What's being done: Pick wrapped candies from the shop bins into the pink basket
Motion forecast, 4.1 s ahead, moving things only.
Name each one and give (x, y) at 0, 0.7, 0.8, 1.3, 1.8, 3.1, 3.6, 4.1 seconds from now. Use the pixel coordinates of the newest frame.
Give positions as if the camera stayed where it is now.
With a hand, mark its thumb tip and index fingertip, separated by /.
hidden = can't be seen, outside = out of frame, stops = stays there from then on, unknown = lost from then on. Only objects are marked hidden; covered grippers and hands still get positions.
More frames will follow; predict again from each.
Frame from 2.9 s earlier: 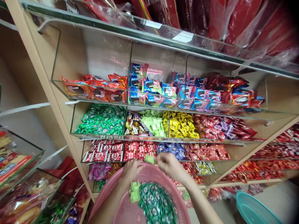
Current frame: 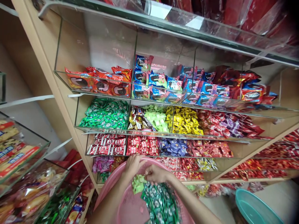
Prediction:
pink plastic basket: (144, 197) (141, 192) (141, 192) (142, 188) (142, 188) (142, 199) (143, 200) (141, 194)
right hand: (148, 179)/(149, 181) (149, 154)/(153, 158) (155, 132)/(155, 136) (157, 119)/(157, 117) (162, 115)/(163, 115) unknown

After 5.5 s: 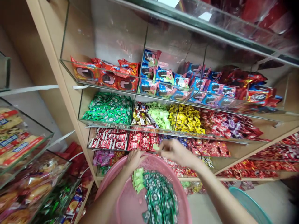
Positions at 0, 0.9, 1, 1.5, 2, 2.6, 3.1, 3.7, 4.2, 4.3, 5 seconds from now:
pink plastic basket: (143, 194) (141, 193) (141, 193) (139, 185) (141, 182) (141, 184) (142, 193) (142, 193) (141, 187) stops
light green wrapped candy: (156, 147) (136, 180) (136, 180) hidden hidden hidden hidden hidden hidden hidden hidden
light green wrapped candy: hidden hidden hidden hidden hidden (164, 120) (151, 164) (140, 184) stops
right hand: (157, 152)/(159, 154) (141, 190)/(139, 181) (142, 190)/(139, 181) (139, 191)/(138, 180) (161, 125)/(163, 122) (167, 122)/(165, 123) (153, 160)/(155, 163) (143, 181)/(143, 185) (158, 144)/(158, 150) (165, 129)/(165, 133) (169, 122)/(169, 121)

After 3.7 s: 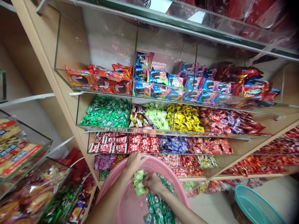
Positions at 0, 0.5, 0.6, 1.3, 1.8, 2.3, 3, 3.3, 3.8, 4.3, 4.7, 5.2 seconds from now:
pink plastic basket: (143, 195) (143, 189) (142, 188) (143, 187) (144, 193) (144, 192) (143, 186) (144, 190) (144, 196) (144, 195) (143, 194) (142, 187)
light green wrapped candy: hidden hidden hidden hidden (147, 169) (139, 175) hidden hidden hidden hidden hidden hidden
light green wrapped candy: hidden hidden hidden hidden hidden hidden hidden (158, 114) (154, 146) (139, 174) (139, 173) hidden
right hand: (144, 183)/(145, 186) (156, 145)/(157, 151) (163, 129)/(163, 134) (167, 122)/(167, 121) (151, 169)/(153, 177) (142, 174)/(142, 170) (159, 113)/(162, 114) (159, 115)/(160, 114) (157, 150)/(155, 149) (140, 176)/(140, 174) (144, 169)/(142, 169) (145, 166)/(144, 168)

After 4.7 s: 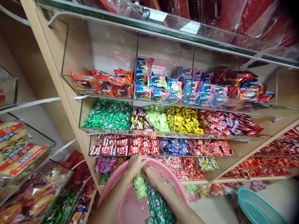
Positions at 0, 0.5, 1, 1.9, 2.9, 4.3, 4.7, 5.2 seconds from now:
pink plastic basket: (144, 197) (143, 190) (144, 186) (145, 193) (145, 189) (145, 187) (146, 196) (145, 197)
light green wrapped candy: hidden hidden hidden (159, 127) (144, 175) hidden hidden hidden
light green wrapped candy: hidden hidden hidden hidden hidden (159, 131) (145, 173) (141, 177)
right hand: (145, 172)/(143, 172) (146, 168)/(145, 171) (163, 123)/(166, 124) (159, 126)/(164, 133) (149, 185)/(152, 184) (163, 131)/(163, 135) (151, 172)/(152, 175) (144, 176)/(145, 183)

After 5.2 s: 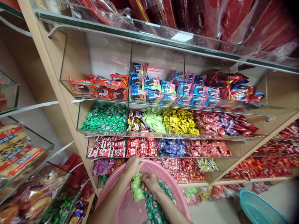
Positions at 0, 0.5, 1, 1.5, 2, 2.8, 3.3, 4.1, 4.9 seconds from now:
pink plastic basket: (143, 198) (141, 191) (142, 187) (143, 189) (143, 196) (145, 202) (145, 202) (144, 192) (145, 191)
light green wrapped candy: hidden hidden hidden hidden (161, 119) (127, 188) (126, 193) (128, 190) (128, 190)
left hand: (145, 161)/(145, 157) (144, 160)/(145, 157) (144, 160)/(145, 157) (144, 160)/(144, 157) (145, 160)/(145, 158) (145, 156)/(140, 167) (145, 157)/(140, 167) (140, 164)/(143, 159) (142, 162)/(143, 160)
right hand: (142, 178)/(142, 185) (150, 162)/(149, 170) (160, 122)/(160, 122) (160, 123)/(159, 122) (160, 119)/(161, 121) (130, 189)/(130, 190) (132, 191)/(131, 186) (154, 127)/(154, 126) (157, 125)/(155, 126)

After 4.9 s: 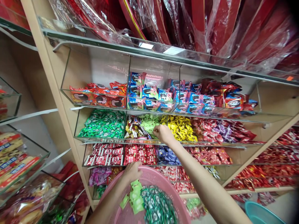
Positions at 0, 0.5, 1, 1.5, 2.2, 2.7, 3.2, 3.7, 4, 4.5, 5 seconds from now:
pink plastic basket: (143, 203) (144, 208) (146, 211) (143, 198) (143, 193) (143, 194) (143, 198) (144, 200) (145, 204) (144, 212) (144, 210)
light green wrapped candy: (153, 131) (149, 154) (128, 198) stops
light green wrapped candy: hidden hidden hidden hidden hidden hidden hidden (159, 128) (157, 125) (134, 193) (131, 199)
left hand: (140, 170)/(141, 169) (139, 164)/(139, 171) (141, 165)/(140, 173) (143, 165)/(141, 173) (143, 163)/(142, 171) (143, 163)/(141, 171) (143, 163)/(140, 172) (144, 164)/(143, 169) stops
right hand: (155, 132)/(154, 133) (155, 154)/(154, 157) (132, 193)/(130, 194) (141, 186)/(141, 189) (152, 132)/(151, 130) (151, 129)/(149, 128) (156, 131)/(155, 133) (158, 128)/(160, 132) (160, 128)/(161, 131) (139, 193)/(144, 196) (135, 197)/(133, 199)

